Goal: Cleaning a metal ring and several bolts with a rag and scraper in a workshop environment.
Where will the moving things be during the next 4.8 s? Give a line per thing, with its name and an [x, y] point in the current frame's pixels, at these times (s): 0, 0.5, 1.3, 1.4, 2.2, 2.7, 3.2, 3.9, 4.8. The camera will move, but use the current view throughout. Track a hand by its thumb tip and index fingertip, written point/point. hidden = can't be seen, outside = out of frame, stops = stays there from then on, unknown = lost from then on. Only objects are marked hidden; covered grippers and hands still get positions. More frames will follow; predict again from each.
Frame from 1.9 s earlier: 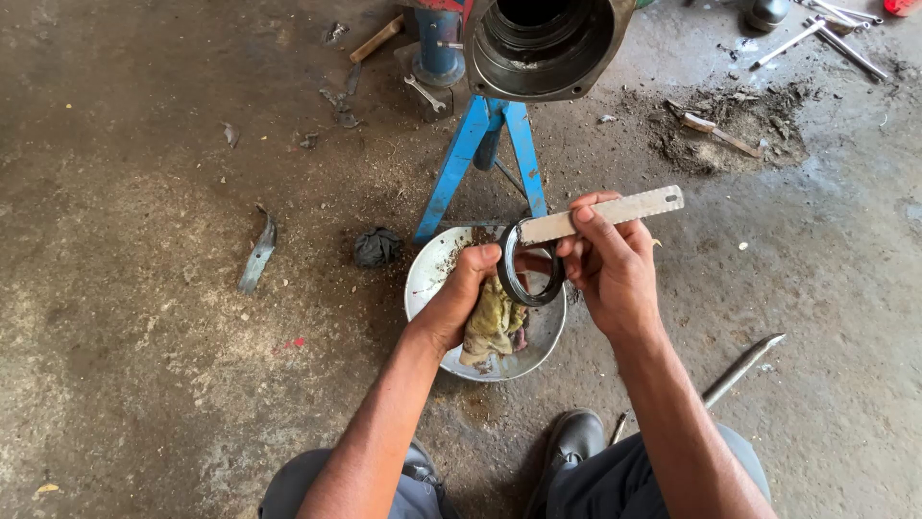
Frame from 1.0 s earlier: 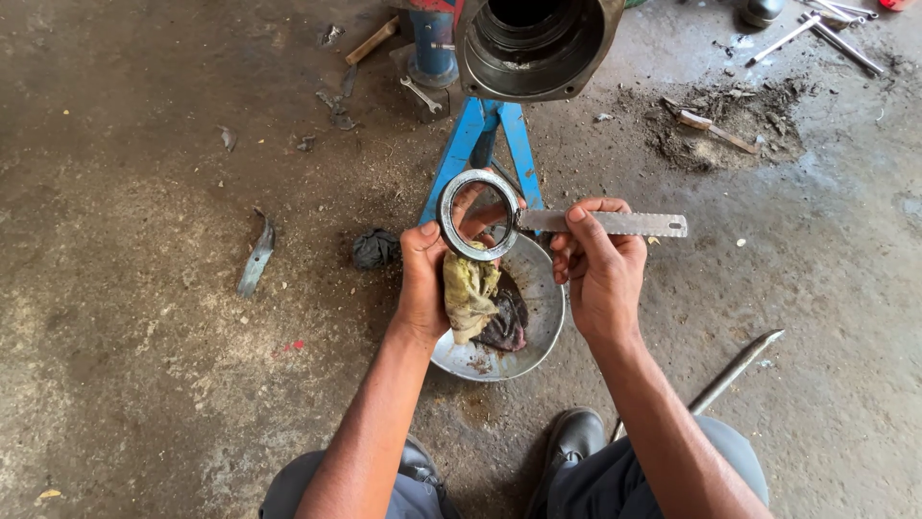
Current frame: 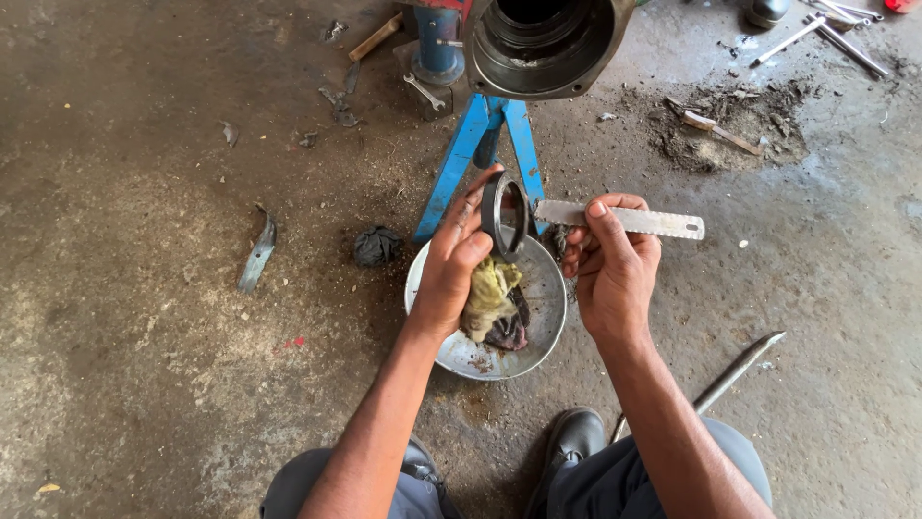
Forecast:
black metal seal ring: [506, 216] [529, 230] [534, 234] [532, 233] [529, 228] [517, 224] [500, 214] [526, 233] [525, 230]
flat hacksaw blade scraper: [619, 219] [595, 225] [590, 226] [590, 224] [609, 221] [612, 228] [597, 233] stops
dirty yellow rag: [490, 296] [498, 270] [501, 273] [501, 272] [503, 269] [500, 303] [489, 295] [497, 269] [497, 268]
left hand: [485, 239]/[497, 172] [536, 275]/[501, 175] [549, 281]/[508, 187] [549, 281]/[507, 186] [542, 273]/[497, 179] [506, 240]/[506, 182] [490, 241]/[485, 169] [533, 279]/[505, 179] [531, 278]/[506, 179]
right hand: [600, 207]/[600, 207] [574, 216]/[572, 221] [570, 218]/[562, 219] [573, 215]/[564, 218] [587, 212]/[585, 204] [586, 222]/[584, 205] [566, 216]/[571, 218] [568, 214]/[559, 234] [571, 210]/[561, 227]

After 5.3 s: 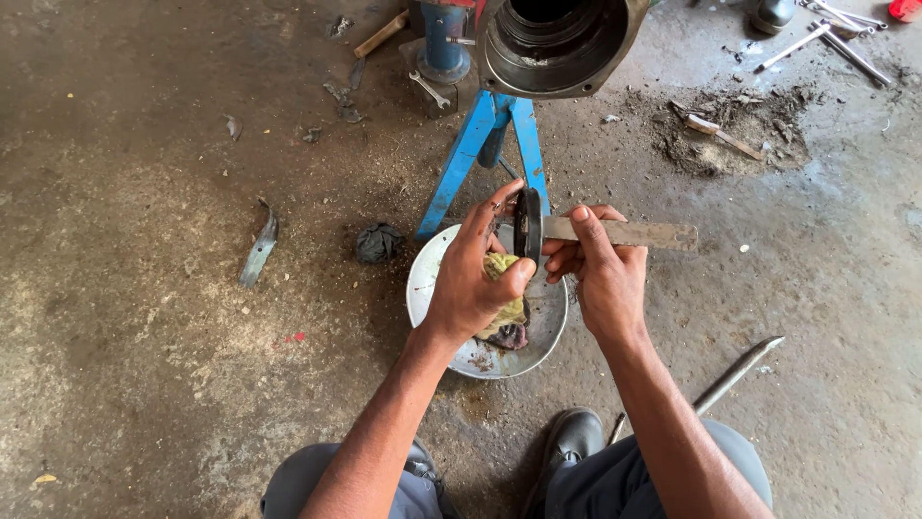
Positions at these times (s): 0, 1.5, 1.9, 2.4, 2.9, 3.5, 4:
black metal seal ring: [527, 229] [515, 227] [492, 210] [492, 212] [516, 220] [511, 222] [505, 225]
flat hacksaw blade scraper: [611, 232] [639, 224] [618, 222] [584, 233] [595, 228] [636, 221] [585, 235]
dirty yellow rag: [503, 293] [488, 299] [482, 288] [488, 292] [508, 296] [496, 261] [492, 261]
left hand: [530, 269]/[514, 179] [473, 204]/[523, 214] [447, 198]/[491, 173] [452, 204]/[504, 200] [507, 226]/[498, 184] [538, 249]/[479, 174] [530, 252]/[474, 174]
right hand: [583, 212]/[568, 223] [628, 203]/[612, 207] [601, 203]/[591, 213] [560, 221]/[556, 234] [582, 211]/[575, 224] [616, 203]/[606, 200] [550, 231]/[539, 224]

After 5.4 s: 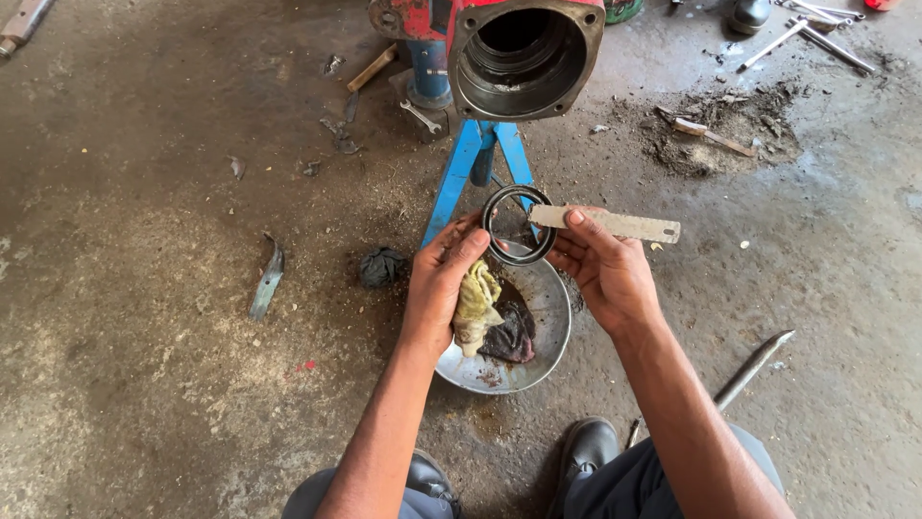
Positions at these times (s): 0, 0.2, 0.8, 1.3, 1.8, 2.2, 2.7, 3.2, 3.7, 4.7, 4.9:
black metal seal ring: [519, 225] [520, 227] [499, 210] [490, 200] [510, 216] [520, 223] [525, 230] [527, 240] [528, 246] stops
dirty yellow rag: [475, 306] [477, 306] [469, 295] [470, 292] [481, 303] [490, 307] [495, 307] [499, 311] [491, 312] stops
left hand: [481, 234]/[488, 215] [484, 237]/[494, 226] [465, 229]/[476, 215] [460, 227]/[467, 206] [480, 238]/[487, 218] [493, 249]/[498, 227] [504, 252]/[502, 229] [511, 255]/[502, 232] [498, 246]/[507, 239] stops
right hand: [579, 215]/[565, 210] [579, 213]/[565, 210] [581, 216]/[573, 215] [573, 216]/[565, 217] [588, 211]/[583, 210] [590, 210]/[584, 209] [590, 210]/[584, 212] [575, 217]/[573, 219] [565, 224]/[562, 220] [585, 210]/[581, 213] [588, 209]/[585, 209]

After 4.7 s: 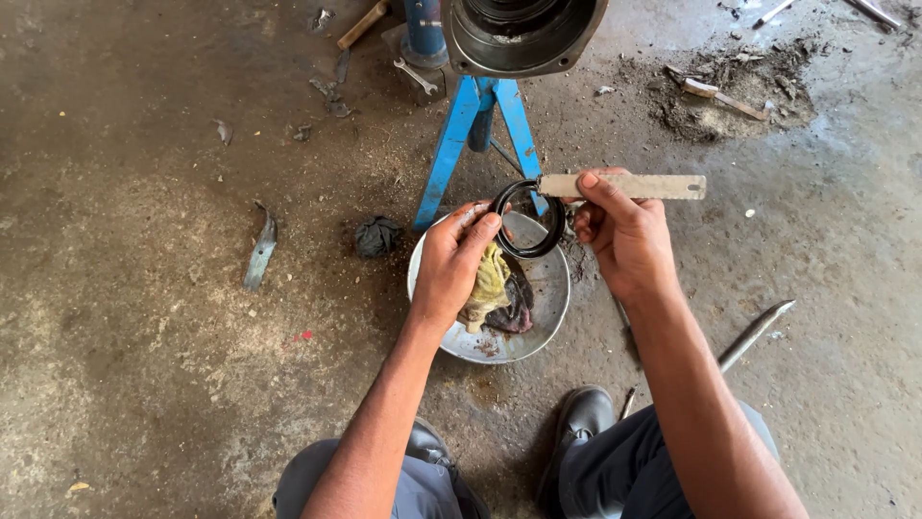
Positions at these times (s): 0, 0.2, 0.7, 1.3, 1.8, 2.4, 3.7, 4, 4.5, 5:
black metal seal ring: [527, 219] [529, 220] [520, 216] [517, 215] [519, 220] [521, 230] [521, 252] [523, 259] [515, 239] [504, 231]
flat hacksaw blade scraper: [621, 186] [627, 187] [623, 192] [608, 199] [603, 200] [601, 200] [589, 205] [585, 205] [609, 188] [604, 191]
dirty yellow rag: [486, 285] [485, 285] [474, 279] [472, 276] [470, 280] [465, 283] [463, 292] [465, 295] [466, 285] [462, 279]
left hand: [496, 218]/[507, 213] [493, 216]/[507, 213] [475, 208]/[495, 212] [470, 206]/[490, 210] [468, 206]/[481, 212] [474, 208]/[491, 219] [481, 214]/[503, 227] [485, 216]/[502, 229] [474, 207]/[497, 218] [462, 199]/[487, 206]
right hand: [589, 178]/[585, 182] [593, 177]/[589, 177] [582, 184]/[580, 171] [565, 191]/[565, 177] [562, 192]/[559, 179] [557, 195]/[553, 184] [548, 209]/[541, 204] [547, 210]/[533, 203] [587, 182]/[576, 177] [579, 186]/[568, 182]

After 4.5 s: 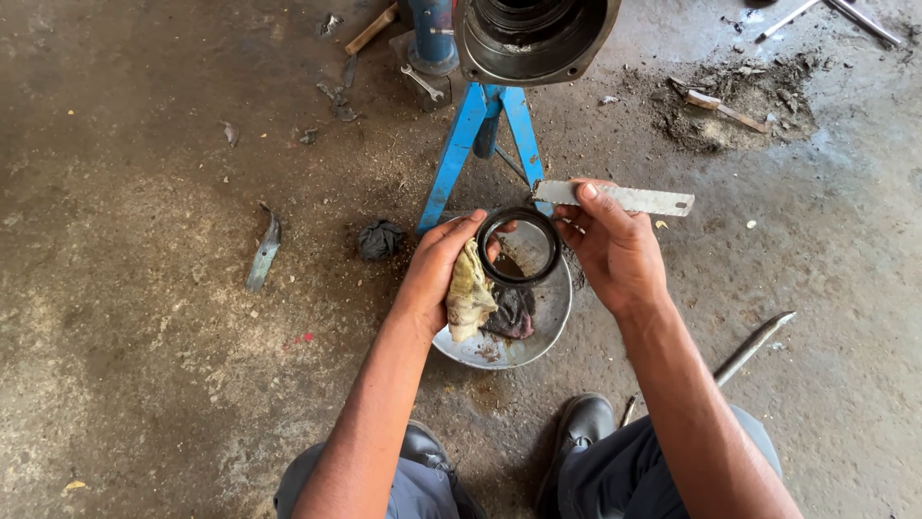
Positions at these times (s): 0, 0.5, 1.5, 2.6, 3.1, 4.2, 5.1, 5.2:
black metal seal ring: [519, 247] [508, 238] [473, 221] [311, 261] stops
flat hacksaw blade scraper: [612, 198] [608, 201] [602, 203] [597, 209] [606, 208] [545, 240] [461, 195] [466, 192]
dirty yellow rag: [468, 291] [464, 285] [452, 271] [450, 219] [483, 243] [521, 305] [497, 278] [491, 291]
left hand: [478, 214]/[501, 225] [467, 205]/[491, 213] [436, 202]/[456, 205] [426, 203]/[431, 193] [447, 197]/[464, 212] [535, 240]/[549, 254] [485, 206]/[514, 220] [488, 206]/[511, 215]
right hand: [591, 191]/[580, 186] [583, 195]/[572, 191] [575, 196]/[563, 194] [570, 201]/[558, 201] [579, 196]/[567, 190] [534, 253]/[531, 197] [527, 230]/[527, 204] [520, 236]/[518, 231]

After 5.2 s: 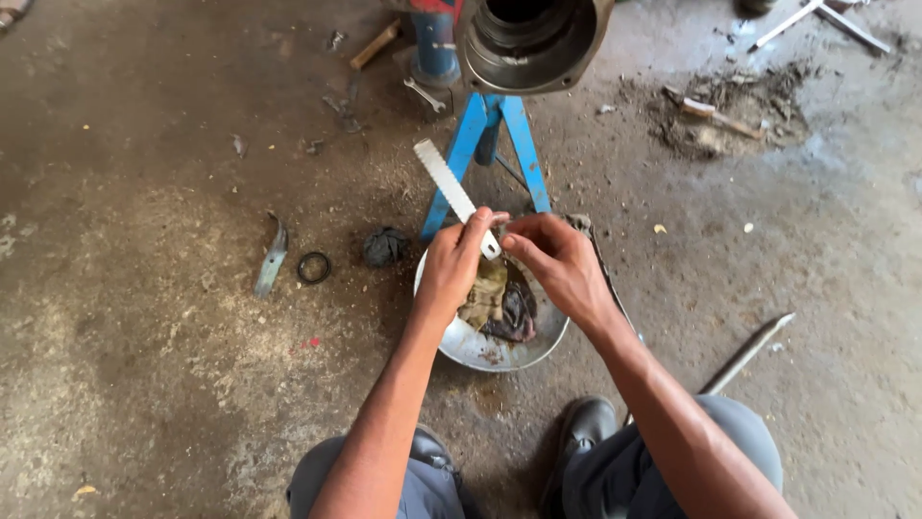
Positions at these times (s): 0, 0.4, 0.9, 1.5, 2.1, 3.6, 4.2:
flat hacksaw blade scraper: [458, 199] [523, 207] [574, 203] [643, 196] stops
dirty yellow rag: [484, 293] [486, 302] [501, 265] [553, 200] [536, 218] [483, 267] [455, 252]
left hand: [479, 212]/[503, 221] [512, 226]/[509, 251] [492, 215]/[505, 212] [490, 241]/[471, 172] [533, 276]/[523, 208] [445, 212]/[486, 188] [415, 154]/[442, 129]
right hand: [510, 240]/[510, 236] [527, 242]/[520, 243] [535, 235]/[521, 227] [559, 215]/[554, 207] [526, 227]/[546, 210] [480, 269]/[485, 240] [466, 236]/[465, 220]

